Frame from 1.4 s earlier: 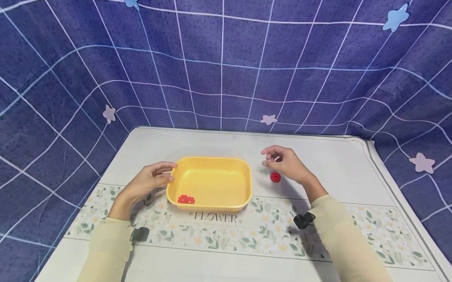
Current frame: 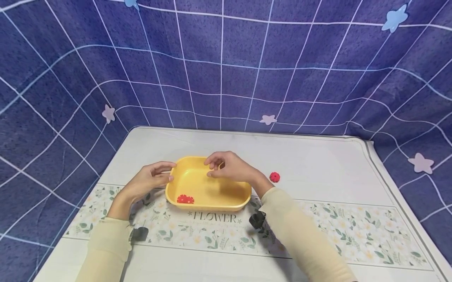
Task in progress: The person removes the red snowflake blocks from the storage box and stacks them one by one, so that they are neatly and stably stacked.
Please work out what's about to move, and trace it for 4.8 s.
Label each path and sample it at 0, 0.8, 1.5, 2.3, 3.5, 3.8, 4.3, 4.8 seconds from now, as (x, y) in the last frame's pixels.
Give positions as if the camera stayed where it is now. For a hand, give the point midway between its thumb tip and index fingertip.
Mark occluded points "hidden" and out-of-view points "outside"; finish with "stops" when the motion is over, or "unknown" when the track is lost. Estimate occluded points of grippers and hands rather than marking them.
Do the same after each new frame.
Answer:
red snowflake block: (182, 199) (182, 199) (182, 199) (181, 199) (185, 186) (191, 178) (208, 168) (231, 164)
right hand: (202, 171) (182, 190) (178, 198) (177, 200) (182, 189) (188, 180) (204, 169) (227, 167)

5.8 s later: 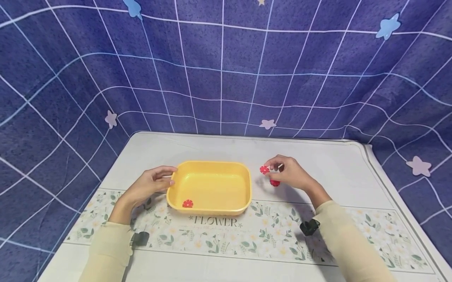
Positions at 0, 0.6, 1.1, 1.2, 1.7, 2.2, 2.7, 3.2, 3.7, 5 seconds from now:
red snowflake block: (265, 169) (276, 176) (276, 179) stops
right hand: (261, 172) (273, 177) (273, 179) (273, 180) (272, 181) (272, 180) (272, 181) (272, 173) (249, 158) (192, 176)

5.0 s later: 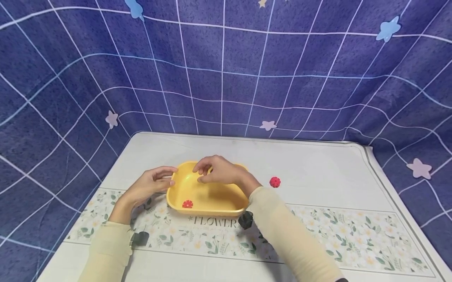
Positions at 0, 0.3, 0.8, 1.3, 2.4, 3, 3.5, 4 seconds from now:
red snowflake block: (187, 204) (187, 204) (187, 204) (187, 204) (188, 206) (188, 205) (189, 194) (200, 177)
right hand: (192, 177) (188, 187) (185, 202) (185, 205) (184, 207) (185, 207) (185, 196) (197, 180)

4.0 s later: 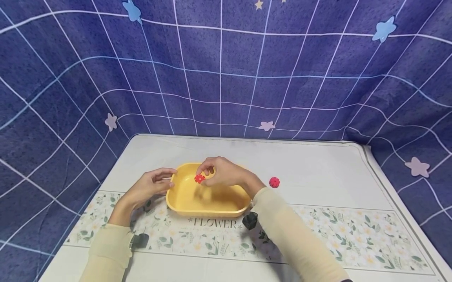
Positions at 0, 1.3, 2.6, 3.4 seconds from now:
red snowflake block: (199, 178) (255, 166) (276, 180) (274, 180)
right hand: (196, 181) (250, 168) (273, 182) (271, 183)

